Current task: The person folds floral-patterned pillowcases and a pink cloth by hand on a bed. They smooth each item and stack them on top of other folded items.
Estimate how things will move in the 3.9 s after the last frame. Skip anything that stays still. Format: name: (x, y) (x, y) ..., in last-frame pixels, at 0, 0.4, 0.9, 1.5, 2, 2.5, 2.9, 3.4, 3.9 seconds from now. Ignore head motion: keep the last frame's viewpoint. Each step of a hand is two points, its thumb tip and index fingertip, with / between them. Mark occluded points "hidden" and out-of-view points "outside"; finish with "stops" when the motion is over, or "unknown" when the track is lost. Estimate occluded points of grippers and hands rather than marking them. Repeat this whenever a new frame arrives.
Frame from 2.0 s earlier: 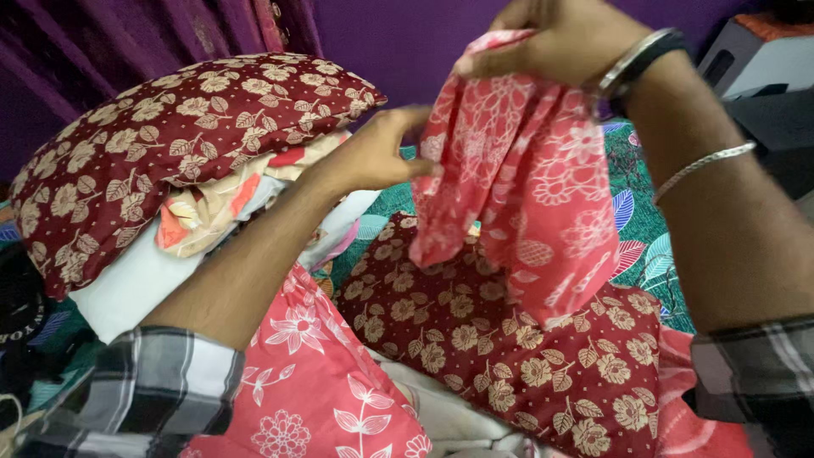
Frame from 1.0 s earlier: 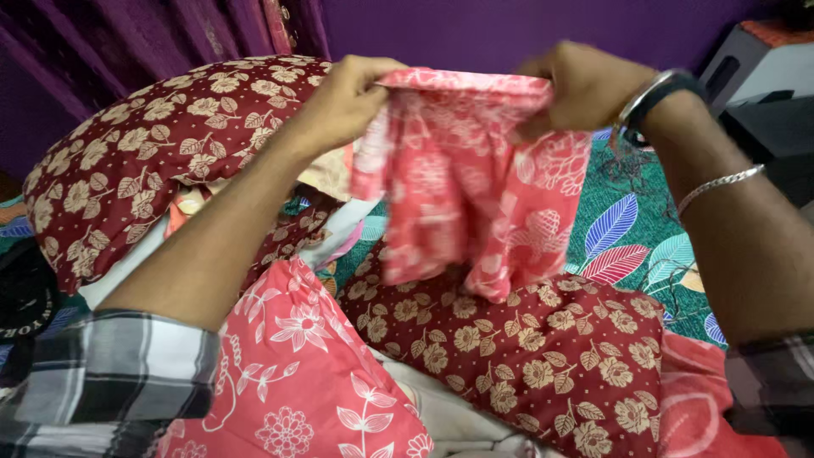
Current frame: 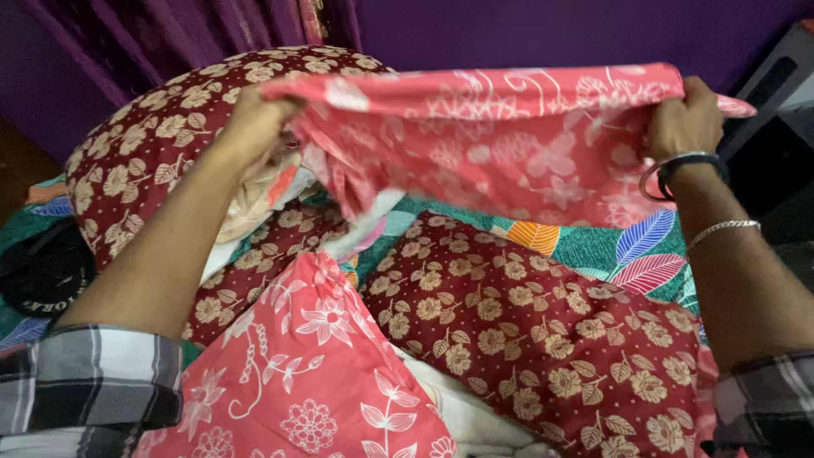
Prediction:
pink floral pillowcase: (490, 140) (450, 140) (297, 101) (174, 50) (181, 77) (206, 108) stops
maroon floral pillow: (534, 333) (534, 333) (534, 333) (534, 333) (534, 333) (534, 333) (512, 330) (520, 331) (517, 302)
left hand: (307, 97)/(322, 92) (379, 103)/(378, 87) (310, 73)/(318, 66) (117, 47)/(101, 41) (148, 116)/(113, 92) (319, 129)/(293, 88) (417, 263)/(399, 249) (408, 283)/(379, 289) (420, 238)/(413, 215)
right hand: (672, 95)/(667, 104) (569, 44)/(512, 76) (359, 31)/(342, 14) (235, 24)/(212, 8) (229, 93)/(240, 53) (375, 190)/(385, 149) (521, 298)/(546, 287) (626, 340)/(683, 376) (639, 326)/(710, 313)

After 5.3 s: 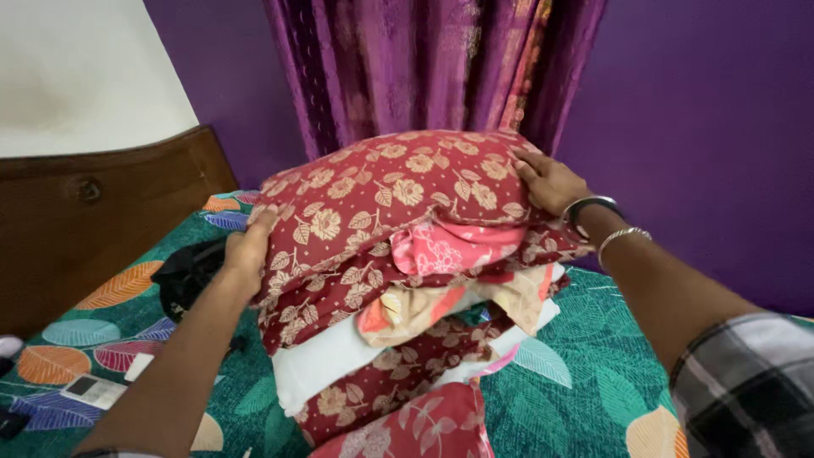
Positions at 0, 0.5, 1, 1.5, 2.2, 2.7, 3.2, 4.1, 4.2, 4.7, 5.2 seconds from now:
maroon floral pillow: (388, 191) (387, 185) (410, 186) (421, 199) (420, 200) (390, 175) (415, 234) (411, 225) (413, 225) (412, 231) (385, 263)
left hand: (272, 206)/(276, 216) (285, 207)/(287, 216) (284, 229)/(244, 226) (346, 238)/(318, 218) (419, 323)/(418, 293) (323, 239)/(313, 214) (404, 321)/(420, 270) (407, 331)/(395, 263) (408, 335)/(396, 264) (439, 313)/(409, 254) (242, 438)/(223, 412)
right hand: (520, 162)/(520, 154) (533, 174)/(539, 159) (519, 220)/(528, 190) (531, 307)/(532, 270) outside/(482, 425) (478, 428)/(480, 394) (501, 227)/(539, 261) (503, 249)/(550, 247) (504, 253)/(549, 253) (503, 279)/(535, 270) (468, 441)/(487, 405)

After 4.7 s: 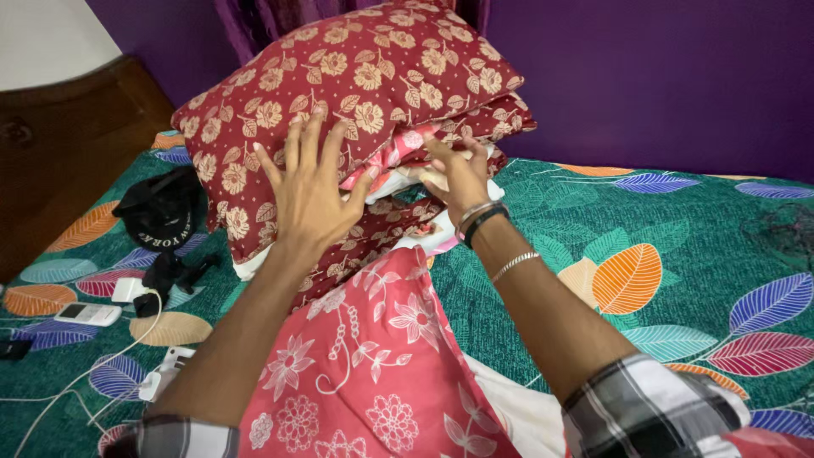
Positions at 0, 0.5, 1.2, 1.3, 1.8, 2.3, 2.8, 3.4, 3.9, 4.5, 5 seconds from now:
maroon floral pillow: (337, 102) (618, 131) stops
pink floral pillowcase: (362, 375) (362, 375) (311, 442) (309, 440) (295, 392) (555, 300) (620, 313) (610, 319) (613, 314) (603, 314) (601, 308)
maroon floral pillow: hidden hidden hidden hidden hidden hidden hidden hidden hidden (785, 427) (772, 412)
left hand: (371, 171)/(338, 123) (223, 297)/(204, 283) (124, 444)/outside (112, 445)/(111, 456) (89, 370)/(101, 343) (427, 211)/(405, 210) (529, 231)/(498, 214) (503, 293)/(479, 266) (684, 337)/(676, 310) (709, 425)/(758, 412) (706, 448)/(736, 387)
right hand: (429, 141)/(464, 138) (413, 277)/(432, 255) (385, 376)/(421, 338) (385, 379)/(426, 347) (505, 344)/(517, 306) (785, 335)/(808, 318) (780, 352)/(799, 346) (767, 397)/(769, 430) (787, 435)/(785, 437) outside (754, 438)/outside

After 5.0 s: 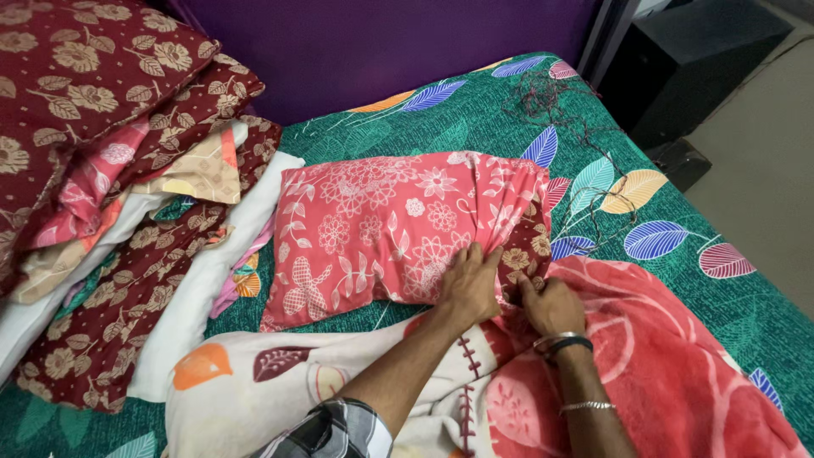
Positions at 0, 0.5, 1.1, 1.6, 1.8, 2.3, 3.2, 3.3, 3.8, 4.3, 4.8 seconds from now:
pink floral pillowcase: (397, 232) (392, 231) (374, 229) (368, 231) (379, 229) (380, 224) (370, 208) (368, 206) (365, 215) (361, 226) (356, 228)
maroon floral pillow: (524, 252) (520, 245) (491, 260) (478, 281) (483, 286) (487, 286) (481, 274) (479, 272) (481, 262) (485, 269) (481, 262)
left hand: (489, 308)/(493, 247) (493, 307)/(487, 242) (385, 285)/(400, 230) (430, 233)/(409, 201) (485, 246)/(474, 198) (492, 234)/(490, 200) (501, 181)/(511, 160) (504, 173)/(501, 163) (464, 171)/(438, 166) (439, 200)/(443, 176) (446, 260)/(441, 233)
right hand: (522, 278)/(546, 296) (528, 256)/(532, 281) (536, 269)/(529, 283) (500, 315)/(520, 304) (497, 309)/(518, 270) (505, 237)/(539, 231) (479, 230)/(503, 210) (478, 225)/(510, 204) (487, 224)/(502, 205) (518, 222)/(536, 219) (486, 247)/(521, 236)

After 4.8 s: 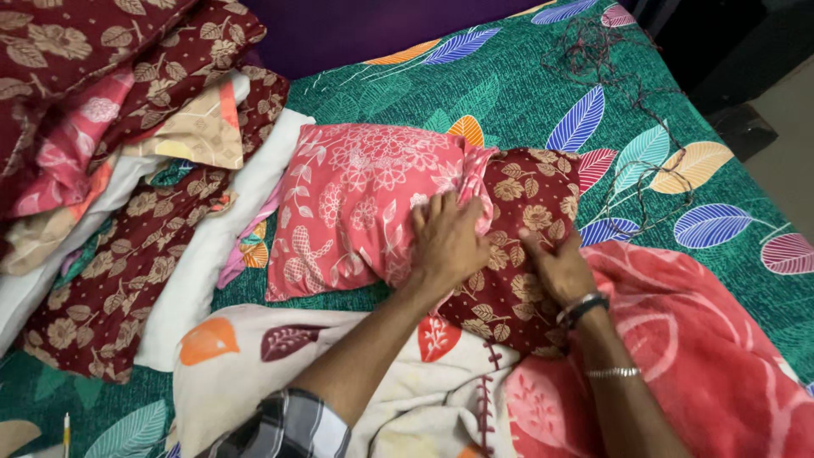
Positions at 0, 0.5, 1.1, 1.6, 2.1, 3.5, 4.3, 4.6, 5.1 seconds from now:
pink floral pillowcase: (375, 204) (365, 219) (347, 213) (348, 207) (355, 197) (339, 195) (332, 223) stops
maroon floral pillow: (515, 248) (514, 254) (486, 261) (489, 255) (488, 253) (484, 253) (483, 260) stops
left hand: (475, 244)/(470, 213) (459, 295)/(459, 252) (357, 275)/(405, 236) (420, 247)/(431, 219) (464, 189)/(478, 172) (405, 165)/(416, 146) (388, 298)/(381, 259) (389, 304)/(381, 259) (379, 292)/(381, 247)
right hand: (522, 232)/(562, 219) (487, 308)/(531, 286) (517, 297)/(538, 276) (513, 275)/(570, 224) (500, 194)/(505, 173) (508, 183)/(518, 169) (425, 298)/(446, 241) (414, 329)/(426, 267) (446, 304)/(443, 272)

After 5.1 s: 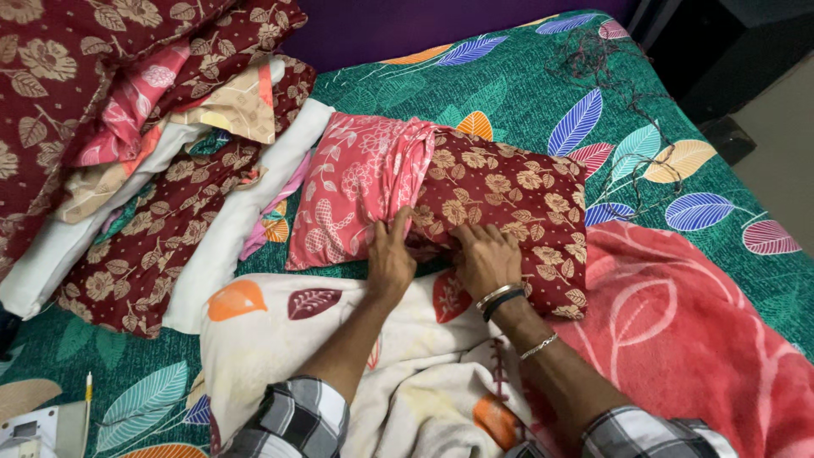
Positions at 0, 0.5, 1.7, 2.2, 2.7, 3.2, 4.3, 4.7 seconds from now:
pink floral pillowcase: (359, 184) (355, 171) (353, 143) (349, 141) (351, 191) (338, 178) stops
maroon floral pillow: (499, 216) (483, 210) (475, 212) (474, 214) (473, 204) (472, 212) (478, 224) (474, 214)
left hand: (398, 249)/(403, 205) (368, 234)/(367, 190) (433, 124)/(442, 119) (435, 128)/(428, 123) (382, 112)/(362, 96) (368, 160)/(382, 133) (379, 254)/(365, 214) (361, 250)/(354, 208)
right hand: (462, 257)/(459, 228) (456, 251)/(464, 231) (455, 133)/(461, 125) (443, 133)/(464, 135) (445, 152)/(472, 152) (459, 160)/(465, 137) (418, 253)/(408, 208) (430, 241)/(419, 203)

